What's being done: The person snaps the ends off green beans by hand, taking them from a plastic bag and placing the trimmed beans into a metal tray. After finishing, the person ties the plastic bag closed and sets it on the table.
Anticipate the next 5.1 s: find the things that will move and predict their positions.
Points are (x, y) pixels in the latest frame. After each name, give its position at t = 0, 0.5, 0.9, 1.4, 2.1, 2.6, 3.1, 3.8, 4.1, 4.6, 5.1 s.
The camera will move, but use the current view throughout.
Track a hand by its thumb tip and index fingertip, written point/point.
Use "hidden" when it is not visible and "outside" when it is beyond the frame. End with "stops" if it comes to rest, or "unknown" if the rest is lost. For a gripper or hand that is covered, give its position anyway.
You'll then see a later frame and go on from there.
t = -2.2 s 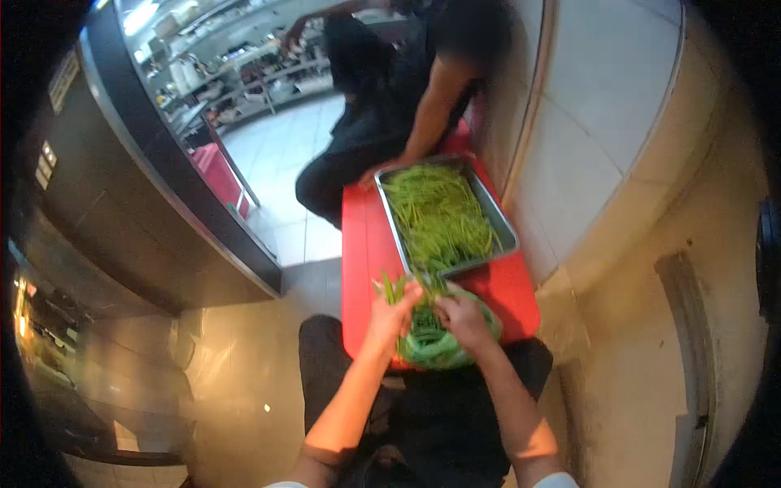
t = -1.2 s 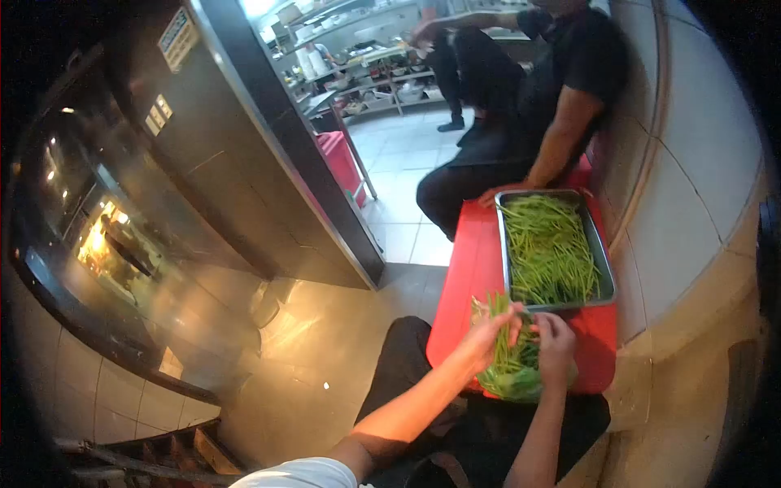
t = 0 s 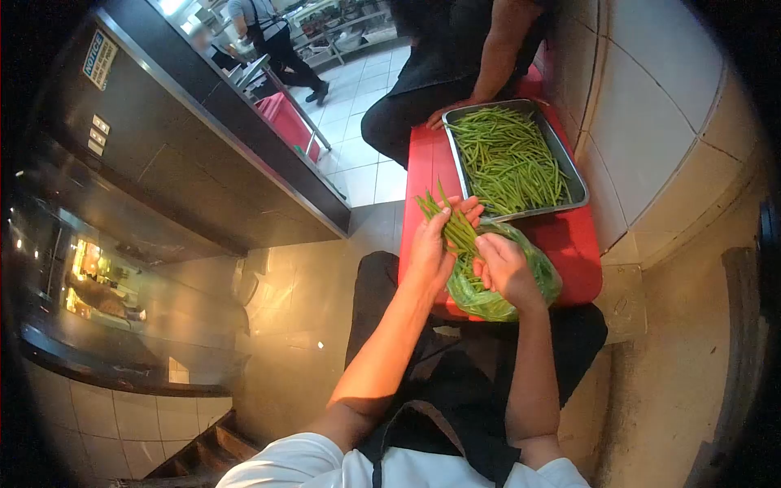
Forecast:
bunch of green beans: (449, 223) (441, 226) (461, 236) (449, 225) (475, 254) (477, 255) (477, 255) (479, 256) (478, 253) (477, 246) (468, 239)
left hand: (447, 208)/(457, 197) (436, 209)/(445, 199) (467, 218)/(476, 214) (446, 204)/(455, 201) (488, 248)/(501, 249) (485, 249)/(496, 246) (485, 245)/(496, 242) (488, 255)/(497, 256) (486, 248)/(495, 250) (482, 244)/(490, 247) (475, 246)/(479, 249)
right hand: (480, 242)/(473, 254) (505, 231)/(496, 226) (480, 233)/(486, 229) (455, 253)/(463, 241) (493, 239)/(487, 239) (494, 231)/(490, 232) (492, 234)/(486, 234) (495, 229)/(488, 231) (491, 233)/(484, 238) (500, 231)/(498, 231) (496, 238)/(492, 243)

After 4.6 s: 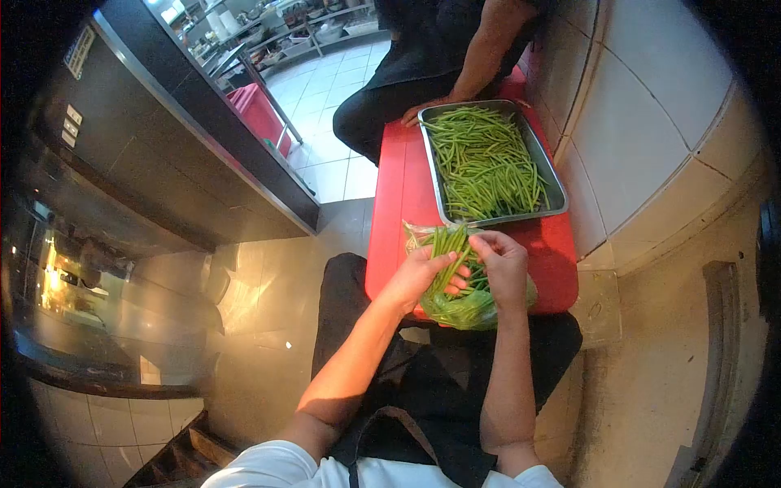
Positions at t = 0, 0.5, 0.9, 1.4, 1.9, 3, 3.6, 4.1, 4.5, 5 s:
bunch of green beans: (449, 254) (440, 247) (425, 244) (434, 250) (431, 253) (419, 249) (427, 253) (417, 249) (420, 252) (427, 257)
left hand: (454, 252)/(463, 255) (447, 254)/(451, 257) (436, 247)/(442, 250) (441, 259)/(442, 265) (436, 259)/(436, 267) (427, 253)/(424, 263) (436, 264)/(435, 269) (424, 258)/(419, 269) (429, 263)/(425, 273) (435, 270)/(432, 278)
right hand: (474, 239)/(472, 239) (470, 246)/(466, 252) (462, 256)/(466, 258) (463, 243)/(461, 246) (461, 253)/(461, 255) (469, 260)/(465, 253) (450, 255)/(452, 248) (463, 252)/(465, 253) (452, 253)/(453, 252) (469, 251)/(464, 258)

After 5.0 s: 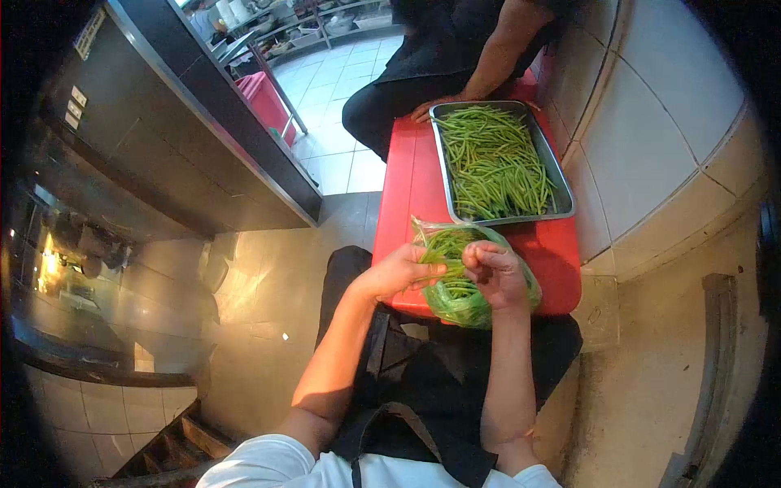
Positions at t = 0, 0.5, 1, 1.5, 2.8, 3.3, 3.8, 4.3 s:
left hand: (444, 267)/(441, 275) (441, 263)/(437, 271) (439, 257)/(440, 265) (439, 253)/(442, 243) (449, 257)/(447, 252) (444, 257)/(444, 246) (450, 272)/(453, 276) (447, 272)/(442, 271)
right hand: (480, 250)/(475, 256) (450, 258)/(451, 244) (451, 249)/(453, 242) (454, 245)/(448, 249) (461, 244)/(467, 238) (475, 247)/(470, 251) (472, 248)/(469, 245) (462, 254)/(467, 259)

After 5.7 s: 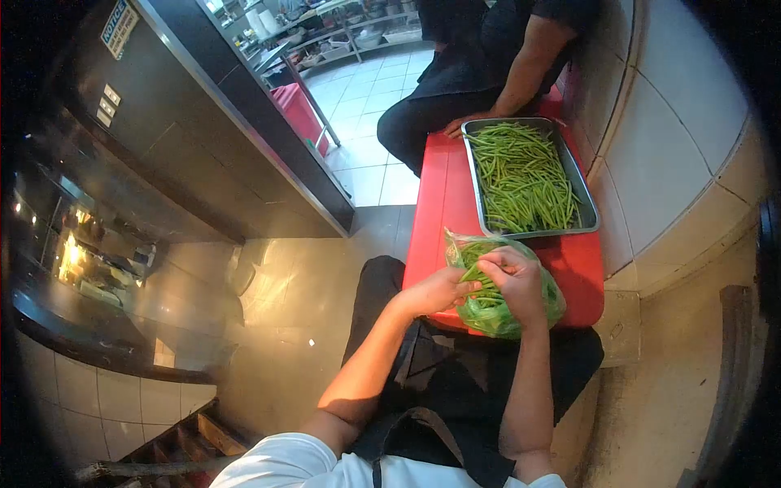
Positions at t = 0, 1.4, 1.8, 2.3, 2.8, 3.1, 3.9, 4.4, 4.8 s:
bunch of green beans: (472, 278) (449, 250) (447, 249) (439, 248) (443, 242) (447, 242) (442, 240) (452, 243) (436, 245)
left hand: (482, 286)/(476, 293) (451, 233)/(458, 230) (449, 232)/(456, 230) (436, 231)/(445, 227) (444, 228)/(452, 223) (449, 230)/(456, 225) (439, 228)/(446, 223) (456, 235)/(463, 230) (430, 229)/(439, 224)
right hand: (487, 264)/(486, 263) (471, 269)/(470, 270) (475, 265)/(473, 264) (489, 270)/(492, 274) (463, 267)/(470, 261) (485, 252)/(489, 251) (485, 260)/(491, 250) (471, 258)/(466, 259) (485, 271)/(486, 266)

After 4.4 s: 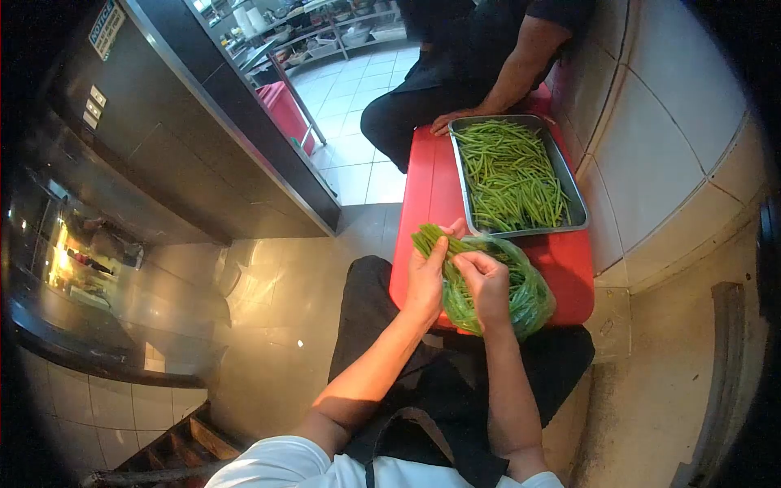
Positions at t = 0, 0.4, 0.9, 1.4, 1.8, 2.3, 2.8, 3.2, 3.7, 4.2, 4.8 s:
bunch of green beans: (439, 244) (423, 246) (423, 244) (425, 253) (425, 246) (422, 243) (419, 244) (425, 245) (430, 246) (418, 242) (422, 243)
left hand: (443, 235)/(450, 231) (417, 229)/(426, 224) (422, 228)/(430, 222) (418, 237)/(426, 230) (416, 230)/(427, 222) (414, 229)/(425, 220) (413, 228)/(421, 224) (420, 232)/(428, 227) (427, 234)/(436, 230) (412, 227)/(422, 222) (418, 229)/(430, 225)
right hand: (459, 258)/(454, 259) (474, 271)/(474, 266) (450, 269)/(450, 266) (493, 254)/(487, 252) (459, 274)/(461, 261) (456, 272)/(459, 266) (466, 264)/(473, 255) (439, 274)/(441, 268) (446, 265)/(446, 264) (455, 272)/(459, 264) (444, 268)/(439, 271)

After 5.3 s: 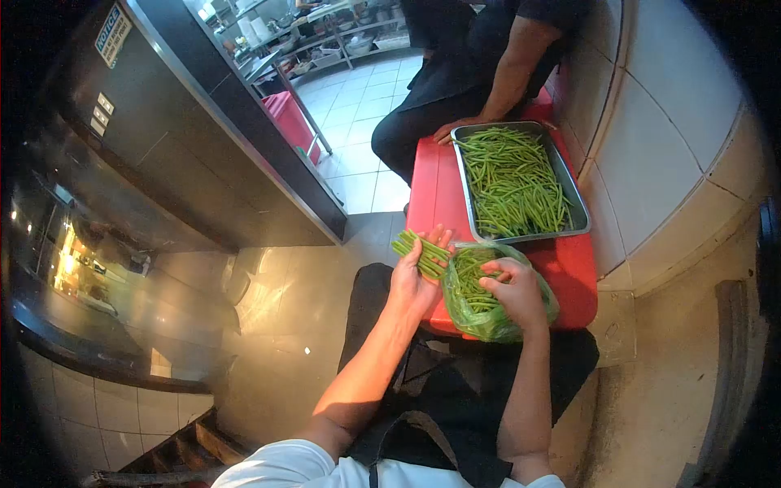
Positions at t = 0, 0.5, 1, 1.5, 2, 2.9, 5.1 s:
bunch of green beans: (421, 254) (478, 213) hidden hidden hidden hidden hidden
green plastic bag of beans: (497, 293) (497, 293) (497, 293) (494, 288) (478, 291) (473, 298) hidden
left hand: (415, 238)/(424, 233) (471, 188)/(481, 190) (446, 256)/(437, 252) (444, 262)/(443, 270) (470, 304)/(463, 284) (462, 356)/(464, 353) unknown
right hand: (487, 278)/(489, 270) (487, 275)/(490, 272) (513, 273)/(512, 267) (494, 283)/(497, 280) (508, 317)/(506, 294) (489, 305)/(493, 301) unknown

